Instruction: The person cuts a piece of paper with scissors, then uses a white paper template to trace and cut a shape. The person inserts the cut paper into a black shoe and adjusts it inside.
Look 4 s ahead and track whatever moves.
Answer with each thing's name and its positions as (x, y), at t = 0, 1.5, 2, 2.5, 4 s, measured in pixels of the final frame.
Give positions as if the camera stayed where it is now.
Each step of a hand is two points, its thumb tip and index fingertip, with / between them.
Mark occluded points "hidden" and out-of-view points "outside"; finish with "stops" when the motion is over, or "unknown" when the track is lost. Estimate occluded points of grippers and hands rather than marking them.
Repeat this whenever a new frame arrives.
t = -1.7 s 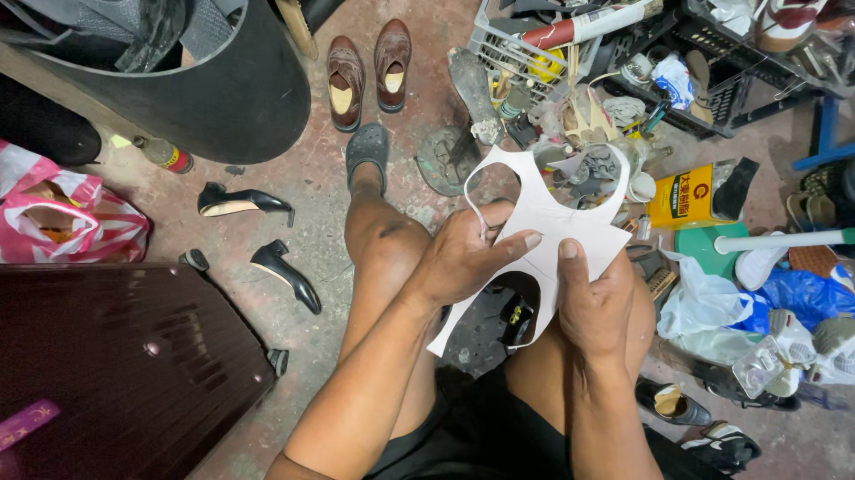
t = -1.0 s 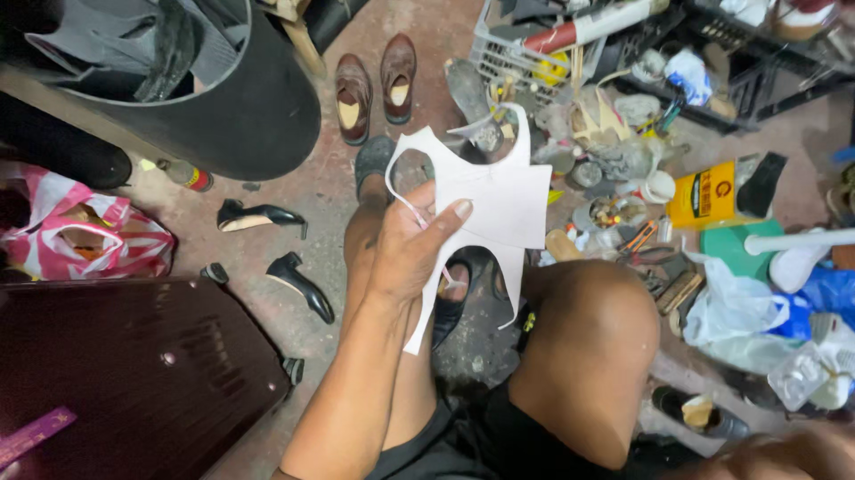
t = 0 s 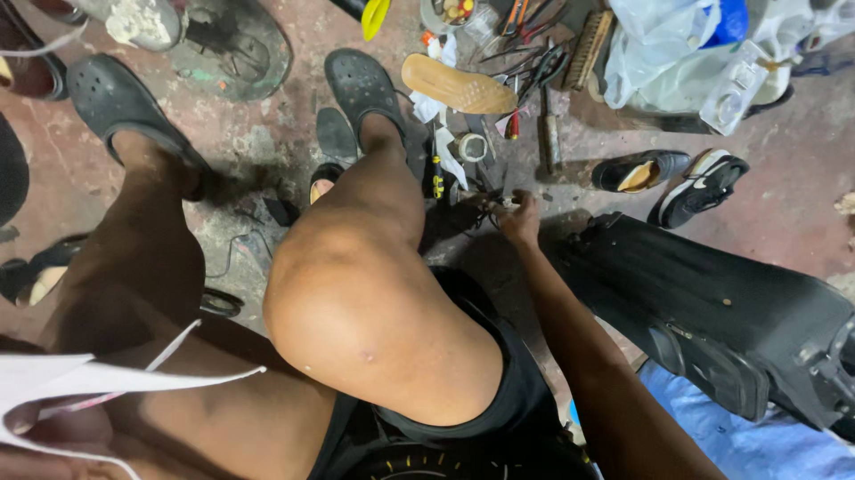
white sheet with curved cutouts: (40, 380) outside (37, 266) (338, 328) (373, 364)
small white paper template: (60, 361) (83, 315) (129, 223) (401, 338) (420, 373)
thin pen refill: hidden hidden hidden (589, 234) (433, 356)
left hand: (32, 354)/outside outside (28, 301)/(39, 269) (320, 353)/(336, 307) (362, 373)/(370, 353)
right hand: (484, 190)/(514, 177) outside outside (636, 246)/(611, 217) (475, 357)/(462, 367)

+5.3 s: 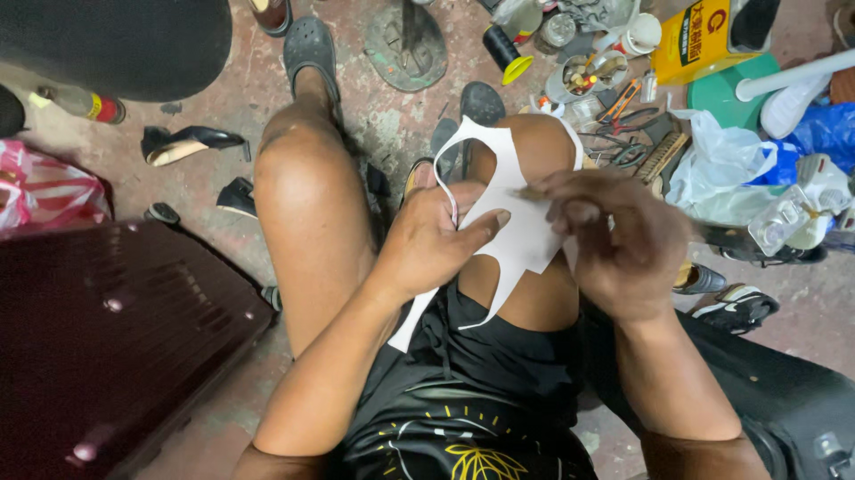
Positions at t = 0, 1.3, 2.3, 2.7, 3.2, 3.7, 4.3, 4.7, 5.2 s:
white sheet with curved cutouts: (508, 220) (501, 200) (490, 192) (498, 193) (500, 206) (503, 210) (510, 208) (498, 177) (446, 120)
small white paper template: (537, 237) (553, 197) (544, 198) (545, 203) (530, 217) (536, 213) (546, 214) (687, 140) (615, 202)
thin pen refill: (534, 195) (489, 215) (484, 230) (493, 239) (573, 292) (524, 261) (609, 193) hidden hidden
left hand: (505, 218)/(497, 219) (502, 228)/(490, 216) (497, 205)/(511, 197) (496, 206)/(507, 199) (491, 209)/(503, 196) (493, 206)/(501, 199) (495, 220)/(505, 200) (479, 211)/(480, 182) (405, 150)/(411, 132)
right hand: (575, 196)/(563, 193) (511, 234)/(505, 225) (499, 252)/(497, 239) (514, 259)/(512, 249) (606, 301)/(609, 296) (538, 281)/(541, 270) (575, 223)/(573, 229) (730, 173)/(704, 170) (623, 210)/(627, 226)

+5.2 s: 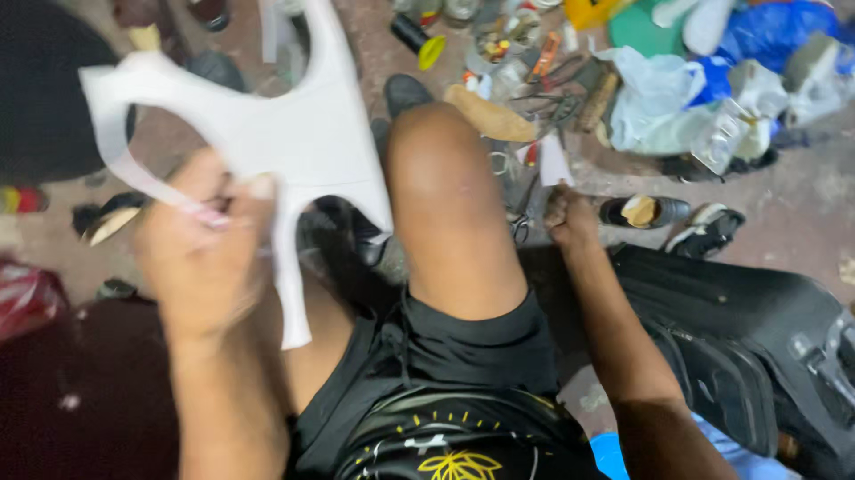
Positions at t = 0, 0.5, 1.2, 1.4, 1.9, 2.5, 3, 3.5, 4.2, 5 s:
white sheet with curved cutouts: (301, 140) (241, 81) (251, 119) (251, 97) (297, 72) (293, 90) (247, 100) (301, 102) outside outside
small white paper template: (553, 160) (522, 149) (522, 149) (522, 149) (522, 149) (522, 149) (522, 149) hidden hidden hidden
large metal scissors: (526, 213) (526, 213) (526, 213) (531, 196) (524, 200) (529, 205) (538, 222) (673, 88) outside outside
left hand: (263, 183)/(268, 161) (237, 122)/(228, 104) (228, 137)/(223, 137) (235, 135)/(228, 135) (276, 103)/(275, 77) (263, 114)/(267, 84) (212, 127)/(188, 76) (218, 127)/(196, 54) (249, 120)/(260, 142) (33, 12)/outside
right hand: (557, 168)/(563, 183) (547, 177)/(536, 188) (539, 136)/(535, 150) (518, 217)/(537, 226) (518, 216)/(532, 224) (520, 212)/(503, 221) (532, 218)/(518, 223) (690, 137)/(610, 114) outside (323, 127)/(349, 118)

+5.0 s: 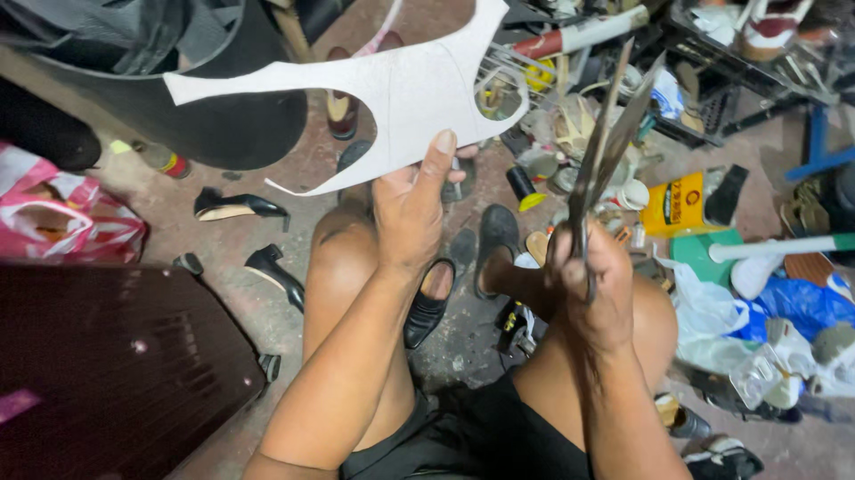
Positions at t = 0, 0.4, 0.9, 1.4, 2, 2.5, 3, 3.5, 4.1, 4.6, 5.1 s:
white sheet with curved cutouts: (421, 104) (388, 95) (402, 105) (445, 120) (453, 127) (474, 136) (473, 140) (491, 150) (497, 159) (493, 158) (503, 169)
large metal scissors: (590, 180) (493, 216) (491, 215) (508, 206) (513, 200) (528, 201) (528, 199) (544, 199) (550, 203) (547, 198) (563, 201)
left hand: (446, 140)/(453, 119) (412, 126)/(421, 108) (426, 133)/(436, 117) (468, 156)/(467, 133) (474, 161)/(477, 140) (489, 174)/(494, 161) (492, 174)/(497, 163) (509, 192)/(513, 182) (511, 187)/(513, 179) (507, 189)/(508, 180) (513, 201)/(514, 193)
right hand: (573, 270)/(563, 263) (499, 297)/(515, 293) (495, 296)/(514, 292) (497, 280)/(515, 283) (504, 274)/(513, 281) (512, 272)/(524, 276) (509, 275)/(528, 282) (520, 272)/(538, 279) (523, 272)/(534, 278) (518, 276)/(530, 281) (527, 280)/(539, 284)

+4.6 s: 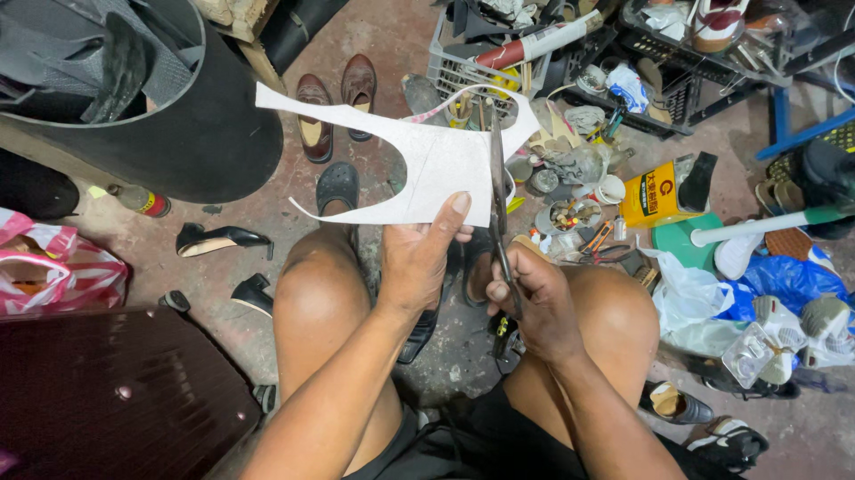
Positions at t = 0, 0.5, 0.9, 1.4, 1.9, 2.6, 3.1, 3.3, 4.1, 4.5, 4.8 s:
white sheet with curved cutouts: (446, 173) (457, 183) (465, 187) (458, 196) (431, 196) (439, 183) (439, 189) (437, 192) (440, 198) (428, 191) (416, 193)
large metal scissors: (498, 207) (509, 209) (516, 214) (509, 222) (490, 223) (496, 222) (496, 227) (495, 227) (498, 230) (488, 231) (480, 234)
left hand: (462, 202)/(465, 193) (469, 213)/(472, 204) (469, 224)/(470, 207) (455, 235)/(455, 218) (426, 227)/(436, 191) (433, 205)/(435, 172) (429, 211)/(436, 181) (427, 213)/(437, 182) (433, 219)/(442, 180) (415, 198)/(421, 178) (443, 204)/(441, 178)
right hand: (485, 284)/(499, 287) (492, 287)/(507, 289) (503, 292)/(505, 288) (502, 303)/(502, 297) (481, 304)/(504, 305) (484, 306)/(494, 299) (488, 308)/(502, 303) (482, 306)/(504, 302) (486, 305)/(514, 300) (480, 313)/(506, 307) (467, 314)/(491, 305)

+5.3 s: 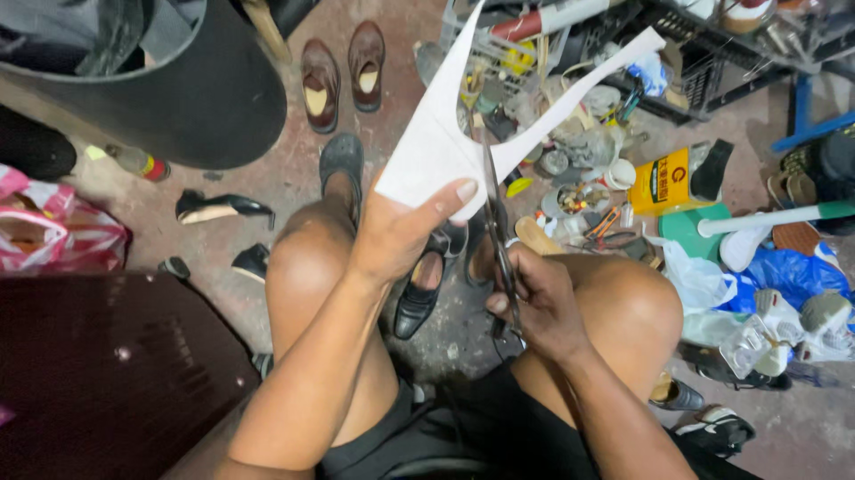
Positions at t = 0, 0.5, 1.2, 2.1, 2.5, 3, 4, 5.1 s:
white sheet with curved cutouts: (430, 167) (442, 174) (443, 177) (448, 192) (455, 200) (452, 201) (466, 223) (470, 222)
large metal scissors: (497, 220) (500, 225) (501, 225) (503, 229) (504, 232) (500, 225) (511, 232) (515, 232)
left hand: (466, 184)/(467, 167) (472, 203)/(473, 183) (476, 202)/(477, 174) (473, 224)/(474, 214) (480, 236)/(480, 225) (473, 237)/(478, 226) (483, 264)/(488, 240) (487, 259)/(491, 240)
right hand: (482, 293)/(508, 286) (493, 299)/(509, 286) (497, 295)/(514, 286) (491, 299)/(516, 289) (491, 296)/(511, 289) (492, 291)/(508, 291) (506, 287)/(505, 283) (519, 309)/(510, 286)

